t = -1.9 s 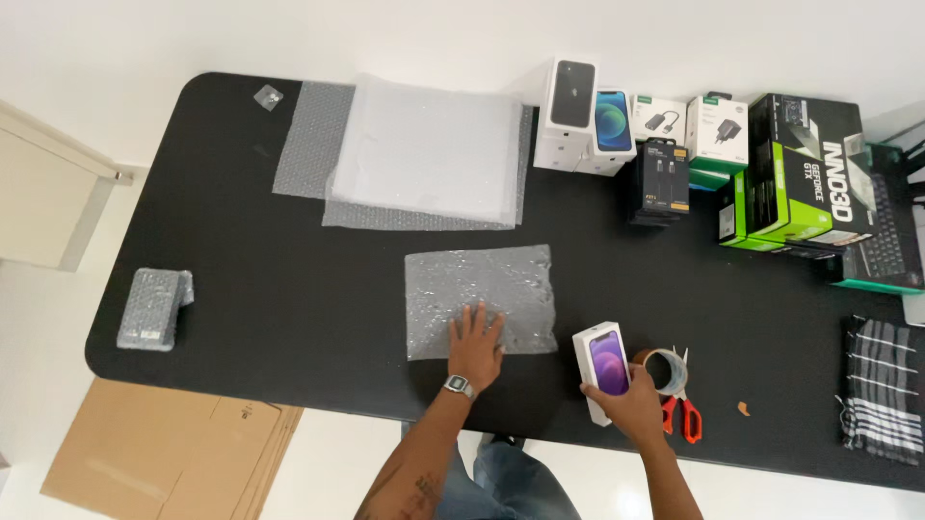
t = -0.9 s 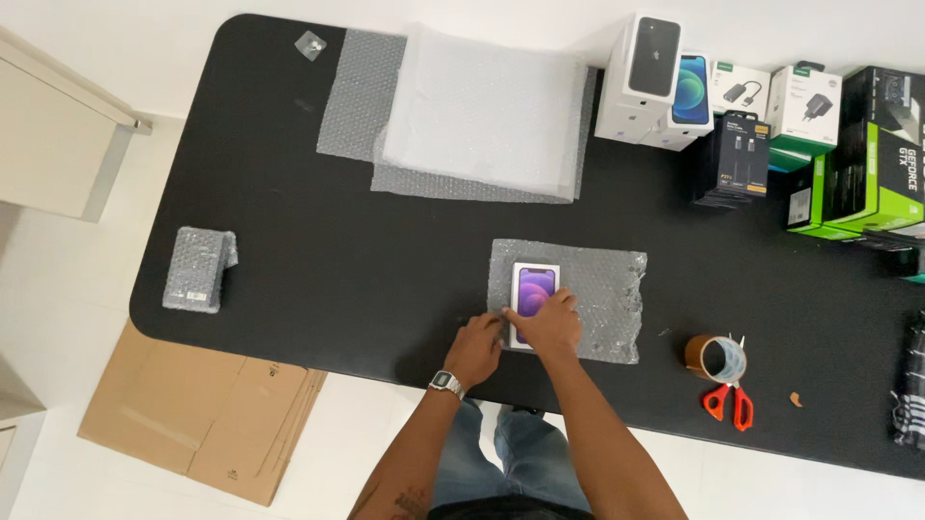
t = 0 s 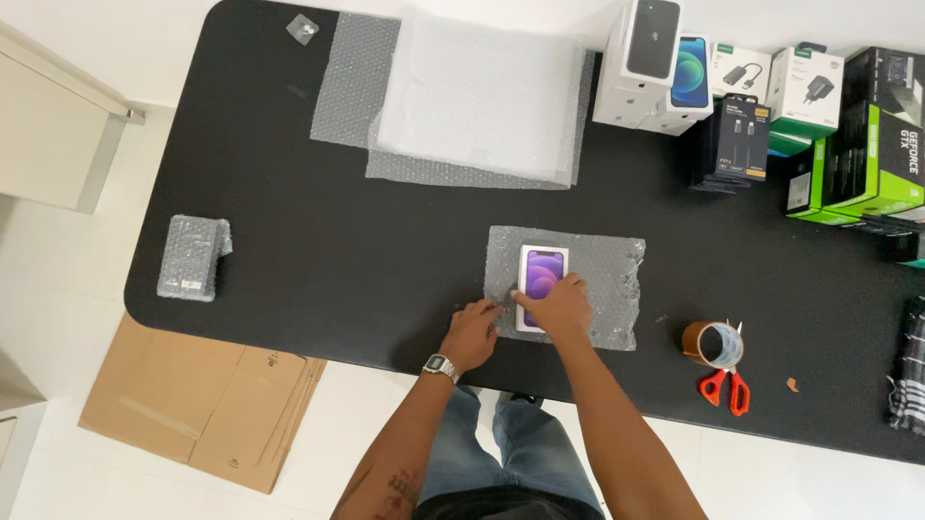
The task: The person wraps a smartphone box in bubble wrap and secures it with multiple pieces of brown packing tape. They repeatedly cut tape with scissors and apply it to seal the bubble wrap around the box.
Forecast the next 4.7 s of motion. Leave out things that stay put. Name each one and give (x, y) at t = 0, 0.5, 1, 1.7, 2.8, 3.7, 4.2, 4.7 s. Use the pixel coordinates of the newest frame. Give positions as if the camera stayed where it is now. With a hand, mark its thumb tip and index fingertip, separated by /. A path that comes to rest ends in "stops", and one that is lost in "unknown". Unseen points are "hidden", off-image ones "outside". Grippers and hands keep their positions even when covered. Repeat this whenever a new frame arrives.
left hand: (494, 330)/(502, 312) (493, 331)/(499, 316) (495, 298)/(482, 279) (517, 295)/(517, 295) (527, 327)/(534, 255) (523, 327)/(535, 260) (526, 331)/(536, 259) (487, 288)/(485, 283)
right hand: (508, 290)/(570, 285) (493, 292)/(554, 285) (494, 292)/(555, 286) (524, 302)/(565, 292) (534, 305)/(560, 287) (520, 307)/(560, 291) (544, 302)/(560, 289) (545, 298)/(561, 291)

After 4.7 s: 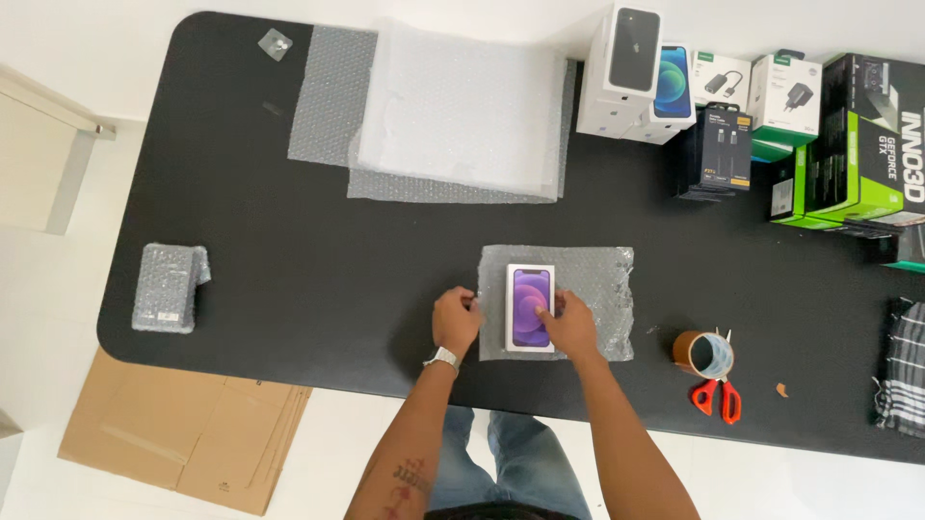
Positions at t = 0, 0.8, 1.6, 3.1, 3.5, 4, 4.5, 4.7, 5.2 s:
brown packing tape roll: (702, 354) (702, 354) (702, 354) (702, 354) (709, 352) (753, 342) (738, 338) (733, 337) (732, 355)
left hand: (477, 301)/(474, 295) (478, 302)/(478, 300) (498, 305)/(513, 294) (544, 312)/(539, 302) (667, 368)/(646, 351) (733, 346)/(718, 331) (732, 358)/(717, 355) (730, 358)/(712, 360) (716, 358)/(701, 358)
right hand: (535, 310)/(551, 301) (497, 308)/(550, 288) (515, 315)/(546, 291) (641, 336)/(645, 309) (682, 369)/(688, 362) (728, 362)/(748, 345) (736, 352)/(745, 339) (735, 348)/(740, 341) (742, 352)/(736, 349)

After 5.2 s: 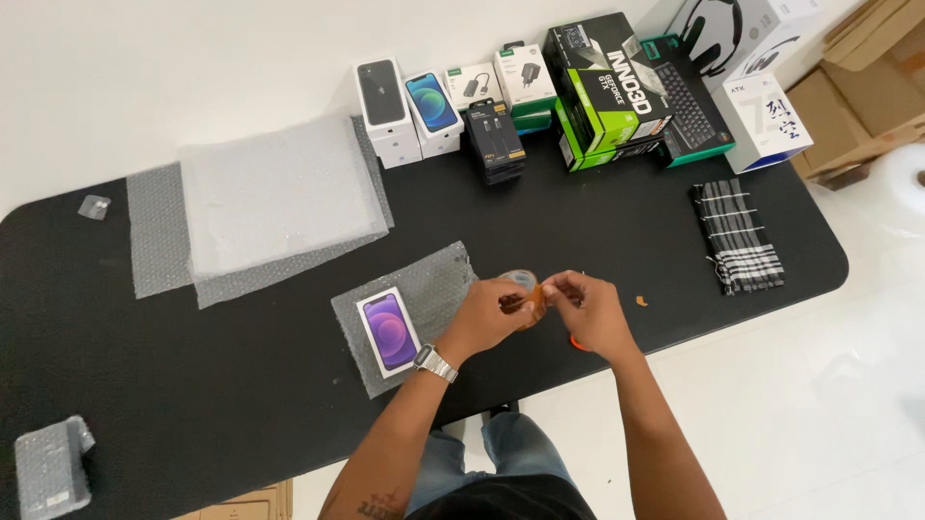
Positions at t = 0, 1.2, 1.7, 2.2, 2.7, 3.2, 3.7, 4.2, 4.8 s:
brown packing tape roll: (520, 296) (501, 308) (489, 326) (465, 322) (454, 322) (458, 322) (473, 333) (477, 340) (503, 362)
left hand: (531, 303)/(527, 308) (521, 293)/(523, 288) (514, 318)/(516, 294) (488, 313)/(486, 286) (479, 314)/(474, 278) (481, 324)/(479, 276) (493, 330)/(484, 282) (491, 339)/(483, 300) (527, 368)/(529, 330)
right hand: (545, 289)/(543, 289) (524, 306)/(526, 299) (514, 315)/(510, 316) (496, 298)/(489, 298) (480, 301)/(479, 298) (478, 315)/(474, 308) (488, 304)/(487, 306) (499, 302)/(495, 303) (523, 320)/(517, 315)

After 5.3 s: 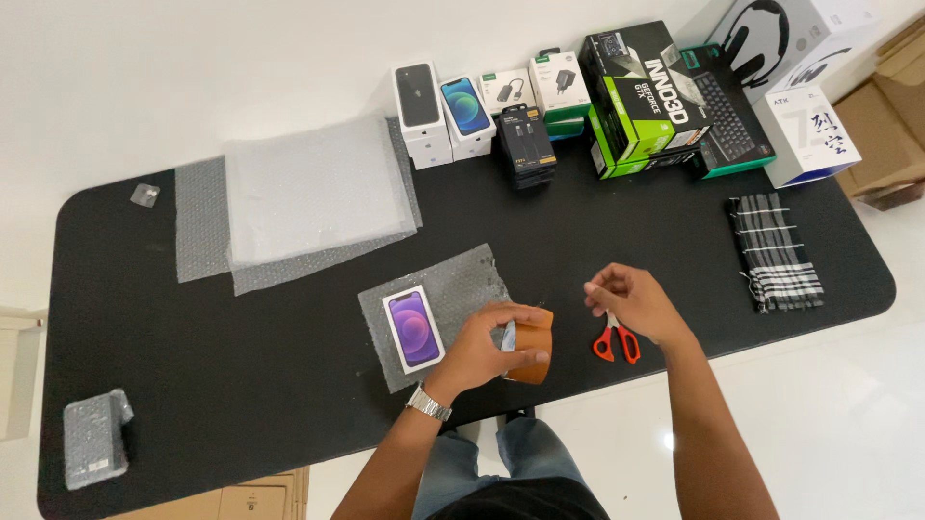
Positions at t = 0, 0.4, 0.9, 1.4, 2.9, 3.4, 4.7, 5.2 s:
brown packing tape roll: (526, 351) (537, 352) (521, 354) (514, 359) (497, 369) (525, 366) hidden (559, 330)
red-handled scissors: (614, 326) (613, 327) (629, 334) (602, 336) (602, 311) (594, 317) stops
short strip of brown tape: hidden hidden hidden hidden (507, 311) (541, 307) (636, 312) (543, 303)
left hand: (546, 361)/(542, 319) (548, 370)/(548, 316) (527, 366)/(537, 319) (522, 374)/(534, 323) (510, 393)/(512, 315) (537, 387)/(540, 312) (577, 362)/(593, 313) (534, 292)/(542, 313)
right hand: (587, 290)/(589, 291) (599, 351)/(629, 351) (636, 376)/(619, 360) (623, 380)/(630, 361) (596, 340)/(626, 328) (572, 306)/(572, 286) (652, 322)/(649, 315) (558, 310)/(558, 305)

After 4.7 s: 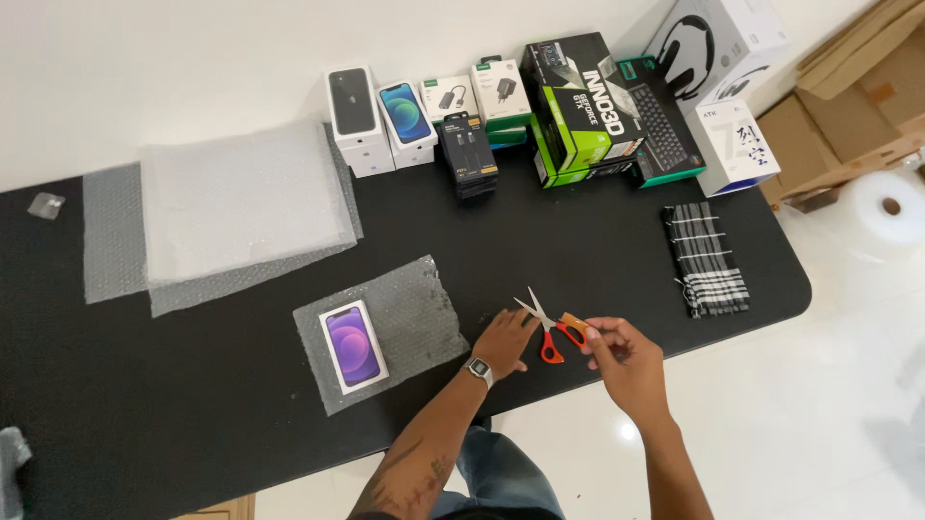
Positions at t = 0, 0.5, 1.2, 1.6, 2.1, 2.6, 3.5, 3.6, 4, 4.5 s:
small bubble wrap sheet: (382, 334) (382, 334) (382, 334) (382, 334) (411, 321) (409, 326) (408, 325) (409, 326) (403, 322) (393, 324)
short strip of brown tape: (574, 322) (482, 315) (404, 335) (376, 345) (362, 342) (376, 355) (368, 327) (370, 327) (391, 316) (388, 318)
left hand: (524, 369)/(539, 320) (473, 305)/(482, 325) (393, 329)/(398, 330) (359, 342)/(369, 354) (349, 344)/(342, 348) (346, 348)/(344, 348) (346, 352)/(346, 352) (345, 350)/(345, 351) (351, 354)/(356, 341) (363, 368)/(344, 311)
right hand: (588, 332)/(586, 325) (497, 322)/(496, 317) (421, 354)/(423, 302) (385, 343)/(391, 339) (365, 344)/(367, 339) (372, 374)/(380, 350) (358, 370)/(374, 326) (359, 367)/(377, 325) (378, 346)/(396, 313) (383, 330)/(395, 313)

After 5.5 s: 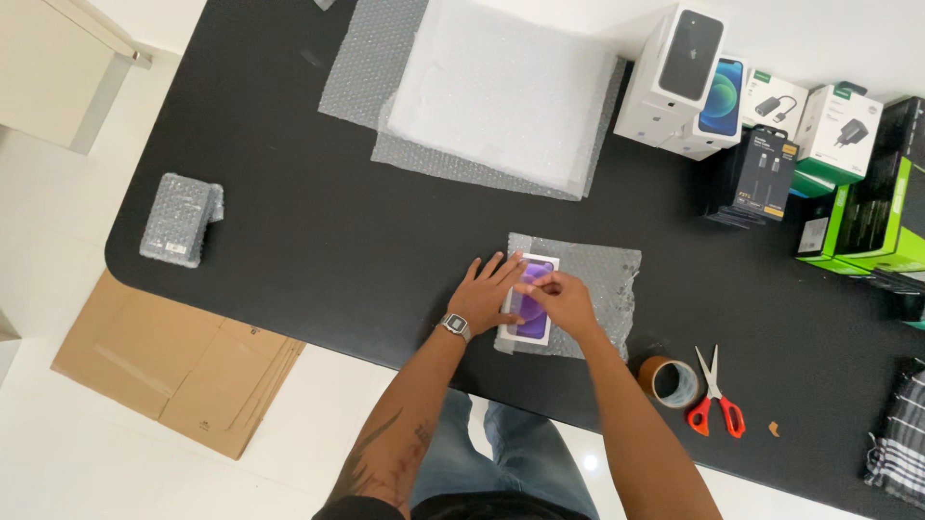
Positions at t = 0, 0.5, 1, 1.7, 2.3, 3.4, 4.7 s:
white smartphone box with purple phone picture: (530, 299) (529, 297) (530, 296) (529, 299) (528, 302) (563, 300) (585, 326)
small bubble wrap sheet: (568, 298) (568, 297) (568, 297) (568, 299) (566, 301) (580, 306) (571, 318)
left hand: (521, 322)/(526, 263) (518, 321)/(527, 262) (519, 322)/(527, 262) (520, 322)/(526, 266) (525, 296)/(511, 280) (563, 309)/(544, 276) (570, 335)/(562, 303)
right hand: (526, 290)/(532, 283) (515, 289)/(530, 286) (519, 291)/(536, 293) (537, 293)/(551, 301) (536, 300)/(547, 310) (550, 339)/(554, 307) (591, 335)/(609, 326)

